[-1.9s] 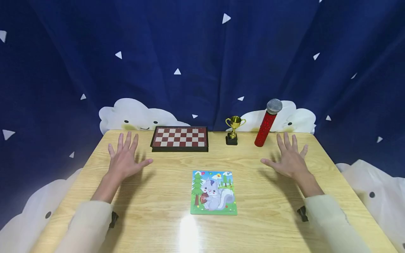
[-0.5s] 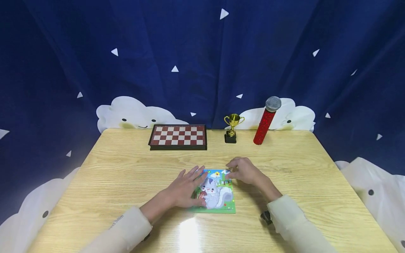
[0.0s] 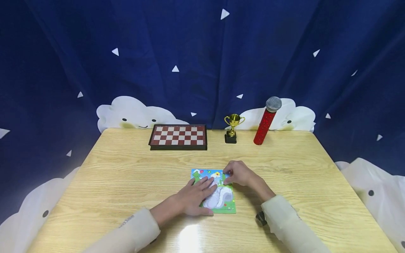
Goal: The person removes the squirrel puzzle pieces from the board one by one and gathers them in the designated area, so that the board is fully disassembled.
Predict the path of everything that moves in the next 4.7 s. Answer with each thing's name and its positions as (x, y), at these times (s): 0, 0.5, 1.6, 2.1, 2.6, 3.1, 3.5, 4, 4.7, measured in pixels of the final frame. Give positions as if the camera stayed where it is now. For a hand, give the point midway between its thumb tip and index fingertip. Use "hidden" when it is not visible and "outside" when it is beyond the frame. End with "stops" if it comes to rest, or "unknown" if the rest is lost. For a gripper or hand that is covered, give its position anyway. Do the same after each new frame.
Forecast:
puzzle piece with sun and small trees: (223, 178) (222, 178) (222, 178) (223, 177) (243, 168) (263, 164) (272, 165) (274, 165) (275, 166)
right hand: (225, 178) (225, 179) (224, 178) (227, 171) (247, 161) (266, 157) (275, 158) (277, 160) (267, 156)

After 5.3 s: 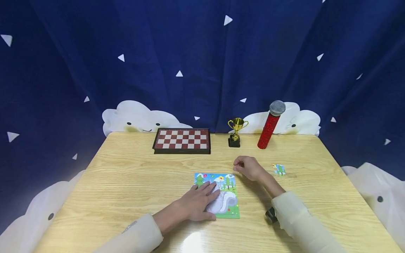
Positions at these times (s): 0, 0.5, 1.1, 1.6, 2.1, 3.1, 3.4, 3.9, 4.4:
puzzle piece with blue sky and squirrel ears: (216, 179) (216, 179) (216, 180) (215, 180) (215, 180) (245, 169) (255, 167) (262, 168) (262, 169)
right hand: (236, 167) (223, 176) (221, 178) (220, 177) (221, 176) (253, 165) (263, 163) (268, 164) (269, 164)

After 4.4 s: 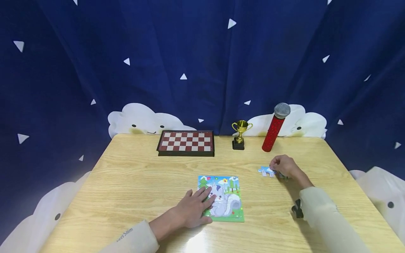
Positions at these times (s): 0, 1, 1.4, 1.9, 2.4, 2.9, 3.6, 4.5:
puzzle piece with pine treetop: (206, 183) (206, 183) (206, 183) (205, 184) (205, 183) (205, 183) (219, 175) (250, 169)
right hand: (273, 167) (237, 169) (222, 177) (212, 182) (211, 181) (212, 178) (227, 169) (257, 164)

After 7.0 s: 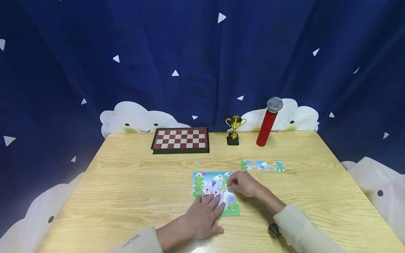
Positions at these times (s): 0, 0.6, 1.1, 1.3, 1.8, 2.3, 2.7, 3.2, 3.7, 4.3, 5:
puzzle piece with squirrel tail: (228, 193) (228, 193) (229, 190) (235, 187) (260, 175) (279, 181) (284, 183) stops
right hand: (231, 188) (231, 185) (235, 182) (242, 178) (266, 168) (285, 174) (290, 177) (287, 174) (259, 172) (227, 178) (216, 185)

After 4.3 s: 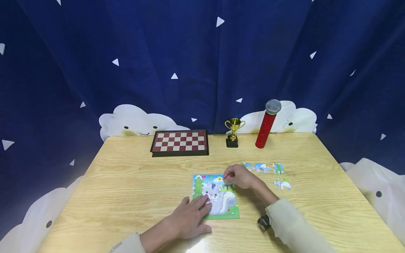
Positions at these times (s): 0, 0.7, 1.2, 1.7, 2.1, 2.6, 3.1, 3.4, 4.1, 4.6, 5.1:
puzzle piece with squirrel face: (215, 195) (214, 195) (214, 195) (217, 193) (233, 184) (254, 181) (265, 183) stops
right hand: (227, 180) (216, 187) (216, 185) (220, 181) (236, 172) (257, 169) (265, 173) (265, 174) (252, 172) (223, 178) (211, 187)

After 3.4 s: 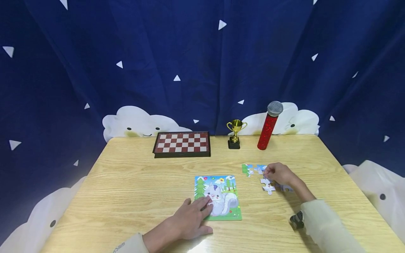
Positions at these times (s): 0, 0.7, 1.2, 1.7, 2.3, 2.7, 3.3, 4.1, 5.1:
puzzle piece with tree and acorn top: (203, 194) (203, 194) (203, 194) (203, 194) (203, 196) (204, 196) (213, 190) (247, 185) (253, 183)
right hand: (267, 176) (254, 173) (225, 179) (212, 188) (211, 191) (209, 191) (219, 184) (254, 179) (250, 181)

